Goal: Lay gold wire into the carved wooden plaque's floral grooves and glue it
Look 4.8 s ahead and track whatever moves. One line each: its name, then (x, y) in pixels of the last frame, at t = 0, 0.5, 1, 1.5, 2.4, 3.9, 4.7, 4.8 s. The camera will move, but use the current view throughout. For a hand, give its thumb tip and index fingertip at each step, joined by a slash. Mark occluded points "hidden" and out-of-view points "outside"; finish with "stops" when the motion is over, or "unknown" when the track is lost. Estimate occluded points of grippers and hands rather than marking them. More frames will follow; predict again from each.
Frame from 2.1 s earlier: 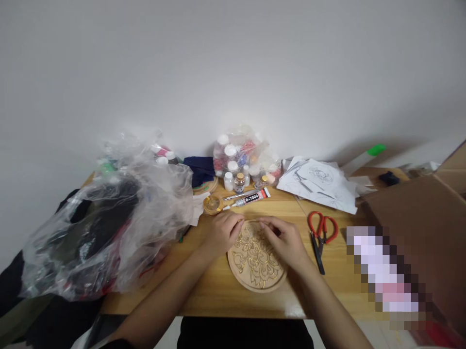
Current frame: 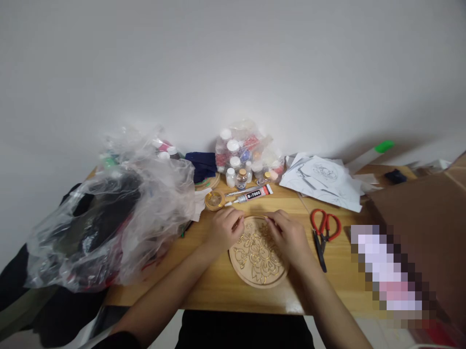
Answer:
thin gold wire: (256, 217) (253, 222) (254, 221) (253, 221) (276, 208) (259, 220) stops
left hand: (240, 217)/(244, 220) (252, 226)/(250, 227) (250, 225)/(252, 224) (249, 224)/(249, 226) (248, 223)/(247, 227) (253, 226)/(261, 218) (254, 228)/(256, 226) (255, 229)/(256, 228)
right hand: (268, 218)/(262, 220) (258, 226)/(250, 224) (257, 225)/(251, 224) (258, 226)/(252, 223) (288, 210)/(282, 208) (260, 227)/(251, 226) stops

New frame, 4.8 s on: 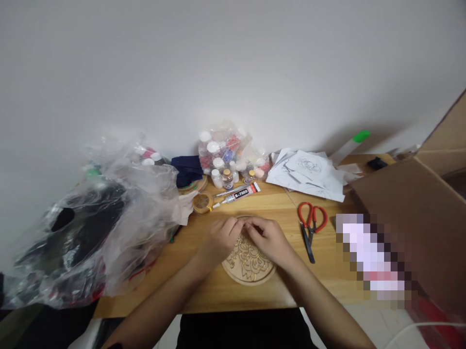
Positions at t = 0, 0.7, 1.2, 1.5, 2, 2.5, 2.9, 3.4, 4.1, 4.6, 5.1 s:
thin gold wire: (245, 221) (248, 229) (243, 224) (245, 224) (246, 216) (244, 209) (245, 209) (245, 216) (244, 224) (247, 211) (253, 196)
left hand: (240, 227)/(242, 226) (246, 235)/(244, 235) (240, 229)/(243, 225) (238, 226)/(242, 225) (231, 221)/(237, 219) (220, 213)/(226, 210) (221, 211)/(223, 209) (238, 224)/(237, 226) (238, 228)/(243, 228) (226, 217)/(229, 219) (212, 208)/(217, 204)
right hand: (247, 225)/(238, 228) (247, 234)/(250, 246) (247, 229)/(237, 229) (250, 228)/(241, 230) (258, 222)/(255, 229) (264, 217)/(259, 221) (265, 215)/(262, 221) (254, 219)/(246, 217) (247, 226)/(244, 228) (266, 211)/(264, 214) (290, 198)/(290, 199)

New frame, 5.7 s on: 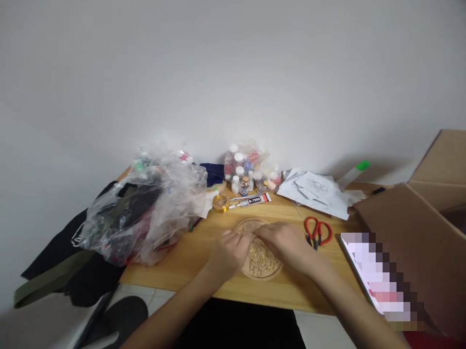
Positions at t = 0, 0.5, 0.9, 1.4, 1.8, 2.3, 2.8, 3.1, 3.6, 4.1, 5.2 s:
thin gold wire: (253, 234) (266, 215) (260, 218) (262, 225) (267, 224) (265, 225) stops
left hand: (248, 240)/(251, 241) (230, 256)/(226, 241) (233, 252)/(234, 236) (251, 221)/(252, 221) (258, 223)/(256, 225) (255, 227)/(254, 226) (245, 228)/(254, 225) (251, 226)/(250, 226) stops
right hand: (261, 236)/(253, 240) (274, 216)/(269, 218) (272, 219)/(267, 221) (273, 225)/(270, 227) (279, 225)/(277, 229) (280, 224)/(280, 230) (276, 225)/(275, 228) (275, 226)/(275, 230) (275, 225)/(271, 229) stops

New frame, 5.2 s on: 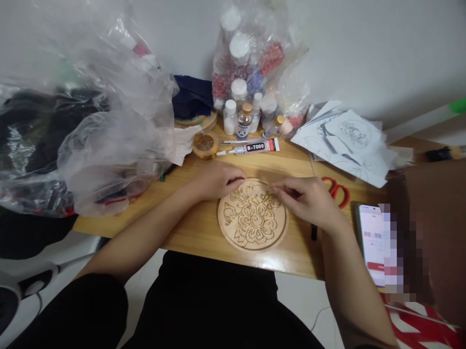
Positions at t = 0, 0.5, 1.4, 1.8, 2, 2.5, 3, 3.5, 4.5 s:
right hand: (275, 189)/(269, 192) (276, 188)/(273, 193) (281, 187)/(280, 194) (284, 184)/(280, 189) (283, 184)/(280, 189) (281, 185)/(279, 190) (281, 185)/(277, 189) (280, 184)/(276, 190) (275, 189)/(268, 191)

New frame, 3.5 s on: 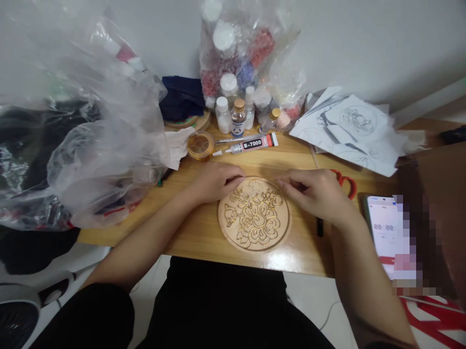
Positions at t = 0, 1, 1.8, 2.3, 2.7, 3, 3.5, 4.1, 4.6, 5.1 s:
thin gold wire: (262, 177) (258, 180) (263, 177) (261, 168) (258, 161) (263, 161) (265, 162) (280, 173) (271, 183) (269, 182)
left hand: (242, 179)/(243, 182) (243, 181)/(244, 181) (244, 180)/(244, 180) (248, 179)/(248, 183) (256, 168)/(255, 170) (259, 165)/(257, 171) (258, 157)/(255, 168) (262, 170)/(261, 175) (259, 164)/(255, 173) (259, 165)/(255, 174)
right hand: (280, 182)/(277, 188) (275, 187)/(269, 189) (278, 179)/(277, 184) (265, 175)/(267, 178) (260, 158)/(259, 172) (265, 159)/(264, 166) (269, 159)/(269, 144) (265, 168)/(263, 170) (258, 181)/(258, 184) (257, 184)/(255, 189)

